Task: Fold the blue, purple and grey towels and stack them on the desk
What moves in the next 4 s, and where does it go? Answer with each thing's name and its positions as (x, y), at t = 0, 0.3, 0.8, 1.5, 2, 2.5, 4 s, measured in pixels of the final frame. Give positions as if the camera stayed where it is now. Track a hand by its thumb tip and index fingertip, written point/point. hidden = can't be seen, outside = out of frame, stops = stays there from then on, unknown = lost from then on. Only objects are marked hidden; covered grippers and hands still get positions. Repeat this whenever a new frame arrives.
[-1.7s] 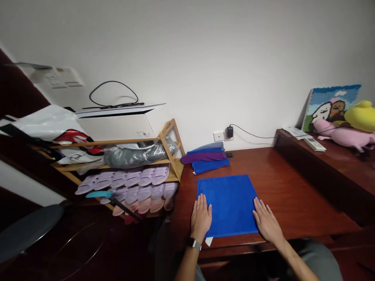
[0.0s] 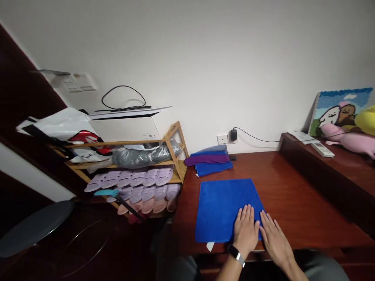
left hand: (257, 220)/(252, 206) (210, 226)/(208, 210) (205, 229)/(203, 213) (229, 207)/(226, 197) (209, 210)/(206, 199) (250, 203)/(245, 192) (230, 193)/(227, 184)
right hand: (259, 229)/(259, 214) (259, 230)/(259, 214) (255, 212)/(256, 201) (255, 213)/(257, 201) (251, 202)/(253, 192) (252, 202)/(252, 192) (249, 193)/(250, 185)

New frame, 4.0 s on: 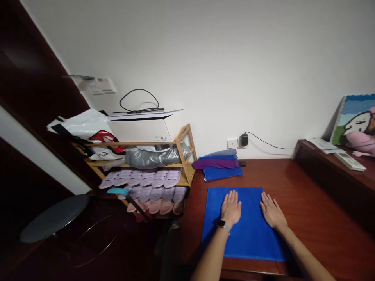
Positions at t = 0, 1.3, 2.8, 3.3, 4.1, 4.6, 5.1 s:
blue towel: (241, 222) (241, 222) (237, 218) (265, 207) (278, 174) (279, 171) (279, 171)
left hand: (240, 201)/(237, 191) (253, 201)/(251, 191) (200, 192)/(200, 185) stops
right hand: (260, 203)/(261, 194) (258, 199)/(258, 191) (236, 206)/(238, 195) (259, 200)/(260, 189) (275, 171)/(275, 166) (231, 179)/(227, 176) (220, 143)/(220, 142)

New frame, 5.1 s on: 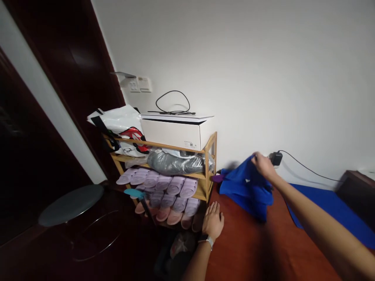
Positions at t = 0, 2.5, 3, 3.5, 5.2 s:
blue towel: (249, 187) outside outside hidden outside
left hand: (220, 213)/(220, 203) outside outside unknown
right hand: (254, 158)/(252, 156) outside outside unknown

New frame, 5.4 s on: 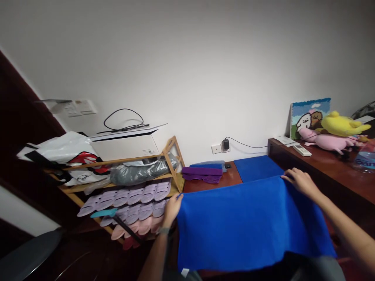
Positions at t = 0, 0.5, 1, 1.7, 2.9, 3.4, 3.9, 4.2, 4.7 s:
blue towel: (246, 225) (243, 222) (245, 217) (244, 210) stops
left hand: (182, 193)/(183, 196) (196, 206)/(195, 198) (195, 205)/(194, 197) (194, 202)/(194, 194) (197, 204)/(196, 195) (196, 204)/(195, 195) (206, 203)/(205, 195) (195, 206)/(192, 197) (219, 201)/(218, 192)
right hand: (283, 175)/(285, 177) (278, 202)/(277, 194) (289, 186)/(284, 185) (283, 182)/(280, 180) (247, 195)/(248, 187) (277, 189)/(279, 183) (230, 199)/(230, 191) (273, 192)/(275, 186) (231, 198)/(231, 190)

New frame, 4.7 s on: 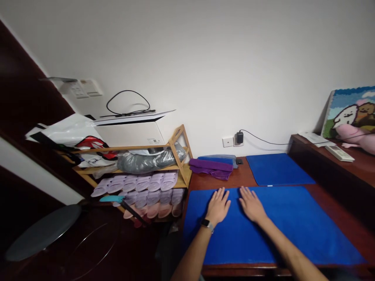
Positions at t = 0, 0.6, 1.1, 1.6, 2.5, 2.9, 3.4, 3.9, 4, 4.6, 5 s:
left hand: (227, 201)/(227, 191) (201, 201)/(198, 192) (220, 218)/(221, 205) (208, 229)/(207, 213) (218, 206)/(218, 196) (209, 202)/(209, 193) (205, 199)/(204, 189) stops
right hand: (242, 199)/(242, 189) (299, 198)/(301, 191) (248, 213)/(246, 201) (279, 224)/(278, 210) (241, 210)/(241, 197) (268, 201)/(269, 190) (297, 196)/(299, 189) (242, 198)/(243, 188) (255, 197)/(255, 187) (301, 195)/(304, 189) (236, 199)/(236, 190)

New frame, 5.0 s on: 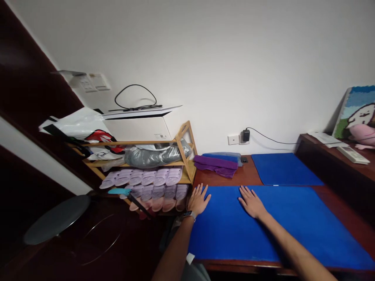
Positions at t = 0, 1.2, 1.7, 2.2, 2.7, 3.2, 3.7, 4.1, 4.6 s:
blue towel: (267, 223) (267, 223) (271, 221) (253, 226) (224, 226) (222, 223) (204, 228) (235, 223) (287, 254)
left hand: (210, 195)/(208, 185) (329, 250)/(319, 240) (367, 269)/(359, 256) (280, 240)/(276, 232) (184, 255)/(190, 256) (186, 255)/(190, 258) (164, 236)/(167, 236) (175, 197)/(174, 194) (197, 213)/(194, 209)
right hand: (241, 197)/(240, 187) (315, 197)/(308, 190) (317, 189)/(311, 189) (266, 168)/(263, 169) (200, 192)/(198, 193) (195, 193)/(194, 195) (235, 172)/(231, 165) (288, 173)/(278, 166) (374, 216)/(353, 201)

